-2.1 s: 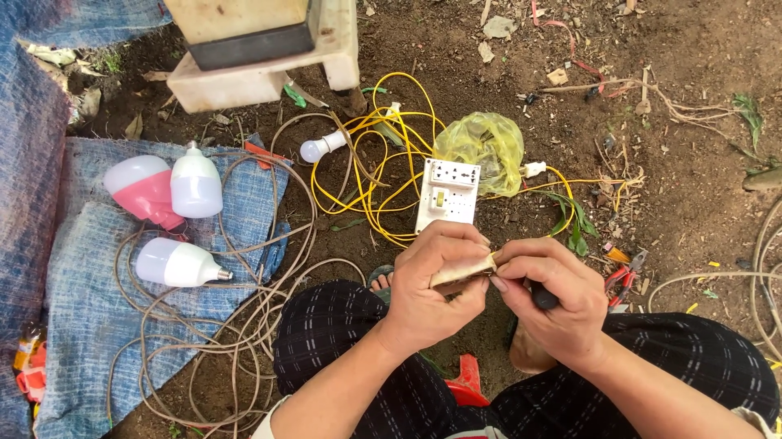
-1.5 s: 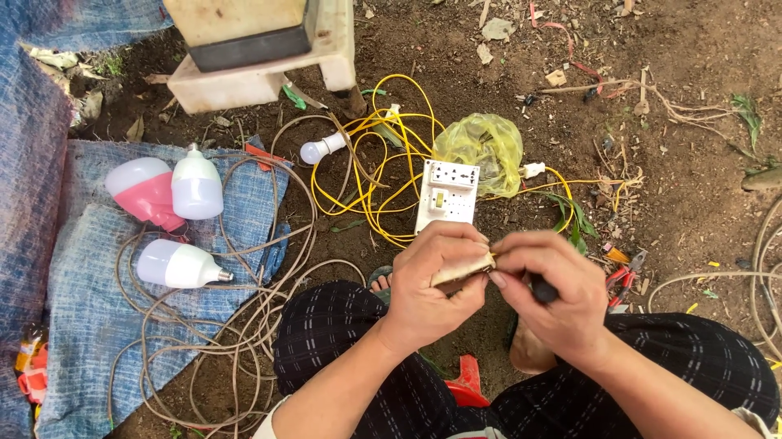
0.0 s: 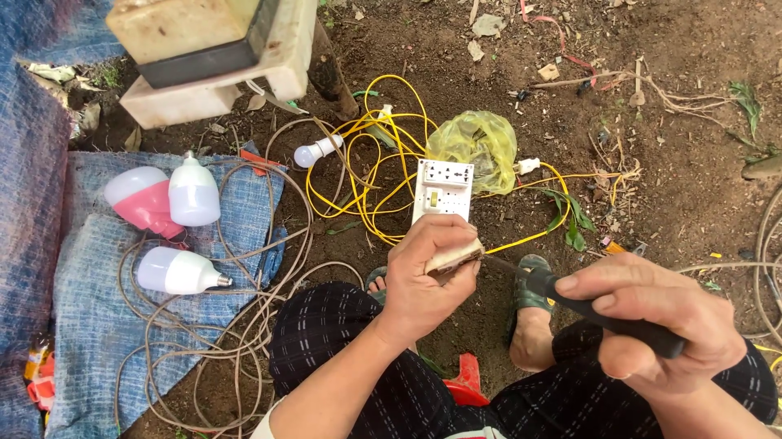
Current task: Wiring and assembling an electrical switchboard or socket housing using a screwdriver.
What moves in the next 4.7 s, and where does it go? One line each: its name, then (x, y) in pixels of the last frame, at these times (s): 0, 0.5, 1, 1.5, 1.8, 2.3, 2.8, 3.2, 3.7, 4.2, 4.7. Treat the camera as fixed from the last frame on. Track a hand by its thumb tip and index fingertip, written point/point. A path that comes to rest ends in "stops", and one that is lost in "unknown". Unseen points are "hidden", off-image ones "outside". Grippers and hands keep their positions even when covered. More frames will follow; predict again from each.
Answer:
small cream plastic socket housing: (453, 257) (451, 255) (448, 249) (422, 232) (419, 231) (414, 232) (415, 232) (413, 233) stops
black-handled screwdriver: (574, 301) (569, 301) (559, 302) (508, 274) (511, 259) (507, 257) (504, 260) (499, 262) (495, 261) stops
left hand: (476, 261)/(472, 237) (472, 260)/(468, 234) (468, 257)/(464, 228) (445, 238)/(437, 211) (439, 235)/(428, 209) (435, 232)/(424, 209) (434, 232)/(426, 209) (431, 233)/(423, 210) (427, 231)/(417, 209) stops
right hand: (621, 369)/(606, 305) (610, 371)/(602, 308) (574, 372)/(581, 316) (545, 313)/(519, 301) (521, 284)/(537, 266) (511, 280)/(525, 243) (524, 282)/(521, 258) (520, 285)/(518, 255) (502, 280)/(513, 260) (500, 279)/(511, 251) (493, 288)/(509, 251)

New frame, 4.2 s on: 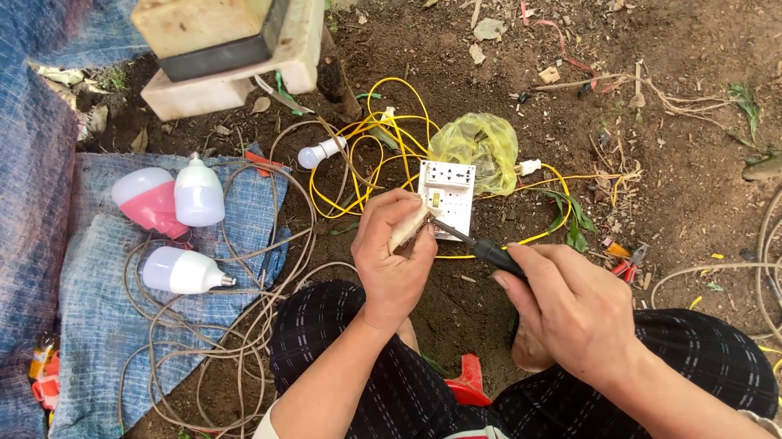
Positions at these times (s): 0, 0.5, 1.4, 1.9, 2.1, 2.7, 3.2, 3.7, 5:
right hand: (501, 273)/(512, 246) (495, 283)/(510, 246) (502, 274)/(517, 248) (495, 276)/(508, 235) (504, 269)/(517, 246) (499, 274)/(507, 245) (502, 272)/(512, 246) (500, 267)/(509, 235) (494, 265)/(504, 222)

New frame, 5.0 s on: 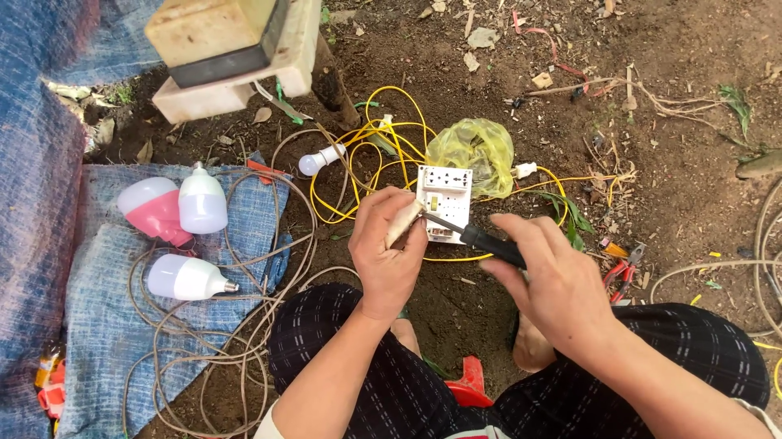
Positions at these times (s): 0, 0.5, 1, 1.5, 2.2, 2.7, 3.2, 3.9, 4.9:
small cream plastic socket housing: (404, 223) (405, 225) (403, 226) (406, 228) (409, 235) (393, 213) (414, 219) (422, 223) (428, 227)
black-handled screwdriver: (484, 241) (482, 244) (479, 244) (481, 250) (480, 257) (478, 248) (476, 254) (473, 250) (473, 248)
left hand: (418, 217)/(412, 196) (417, 219)/(413, 199) (415, 219)/(409, 199) (417, 221)/(413, 200) (421, 230)/(419, 206) (409, 217)/(402, 189) (396, 205)/(420, 190) (412, 208)/(429, 192) (420, 214)/(430, 199)
right hand: (488, 263)/(496, 221) (492, 268)/(494, 237) (489, 261)/(493, 237) (489, 263)/(490, 249) (479, 264)/(472, 241) (479, 260)/(476, 223) (476, 265)/(472, 237) (479, 264)/(476, 239) (480, 262)/(482, 240)

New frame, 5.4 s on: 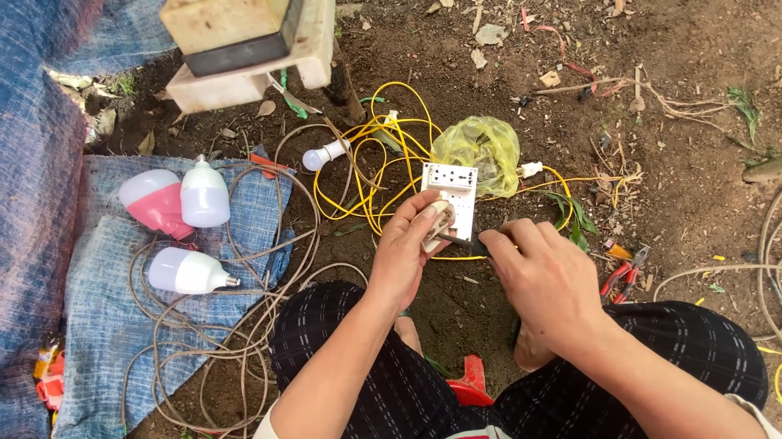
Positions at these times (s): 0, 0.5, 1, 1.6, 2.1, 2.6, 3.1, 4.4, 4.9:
small cream plastic socket housing: (436, 224) (427, 211) (459, 207) (448, 223) (440, 236) hidden hidden hidden hidden
black-handled screwdriver: (480, 248) (534, 222) (515, 237) (518, 242) (514, 246) (526, 241) (527, 243) (512, 250) (502, 257)
left hand: (431, 212)/(439, 198) (418, 204)/(425, 179) (467, 217)/(467, 179) (475, 248)/(476, 237) (469, 243)/(470, 239) (462, 238)/(465, 232) (471, 244)/(473, 238) (469, 252)/(470, 244) (471, 262)/(474, 253)
right hand: (496, 254)/(491, 238) (496, 221)/(487, 210) (515, 210)/(476, 209) (512, 226)/(479, 208) (498, 240)/(472, 210) (482, 247)/(481, 235) (485, 246)/(484, 239) (489, 252)/(482, 252) (487, 260)/(484, 253)

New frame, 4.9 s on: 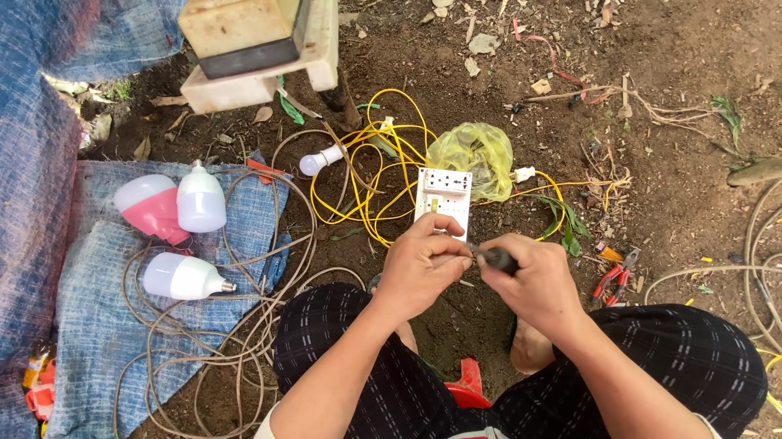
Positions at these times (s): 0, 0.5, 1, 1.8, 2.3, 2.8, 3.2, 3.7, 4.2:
small cream plastic socket housing: hidden (445, 274) (455, 278) (456, 271) (458, 269) (462, 268) (462, 241) (479, 241) (470, 251)
black-handled screwdriver: (497, 259) (503, 268) (507, 275) (512, 272) (506, 274) (505, 271) (508, 275) (516, 284) (489, 285)
left hand: (468, 263)/(470, 254) (467, 253)/(471, 251) (472, 263)/(478, 256) (473, 249)/(477, 247) (475, 246)/(479, 245) (479, 244)/(482, 244) (441, 216)/(467, 207) (468, 255)/(490, 207) (459, 249)/(485, 213)
right hand: (483, 262)/(479, 254) (478, 256)/(478, 249) (478, 255)/(479, 258) (484, 253)/(485, 250) (481, 247)/(481, 245) (484, 242)/(484, 243) (477, 252)/(479, 249) (479, 263)/(482, 257) (464, 257)/(467, 255)

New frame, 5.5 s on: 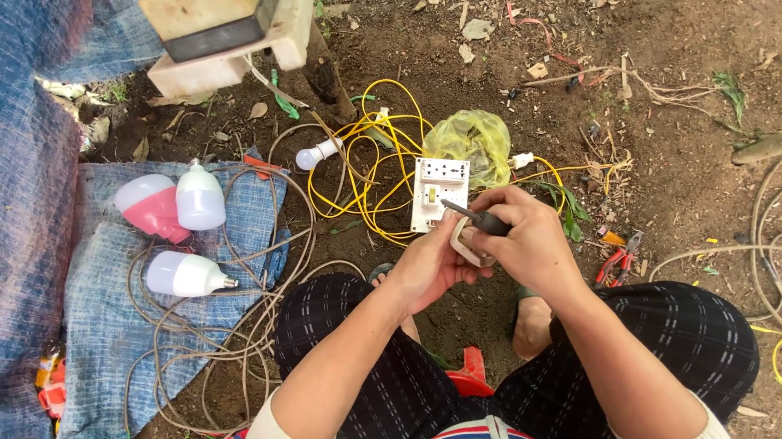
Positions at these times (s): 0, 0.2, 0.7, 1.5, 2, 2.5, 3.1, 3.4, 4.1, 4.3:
small cream plastic socket housing: (472, 244) (471, 248) (473, 244) (474, 244) (469, 237) (463, 226) (441, 210) (451, 262) (449, 243) (437, 249)
black-handled screwdriver: (484, 221) (480, 219) (489, 214) (494, 209) (523, 218) (567, 212) (526, 246) (524, 250) (523, 250) (532, 240)
left hand: (451, 216)/(486, 222) (455, 220)/(480, 219) (450, 212)/(483, 213) (453, 213)/(484, 212) (443, 201)/(475, 215) (435, 200)/(474, 204) (422, 195)/(442, 188) (484, 258)/(480, 246) (484, 248)/(482, 249) (472, 246)/(477, 240)
right hand: (475, 240)/(477, 236) (474, 238)/(473, 233) (472, 236)/(471, 230) (468, 239)/(470, 226) (509, 232)/(507, 208) (522, 225)/(527, 223) (532, 216)/(480, 213) (535, 219)/(477, 207) (536, 226)/(474, 206) (507, 233)/(480, 209)

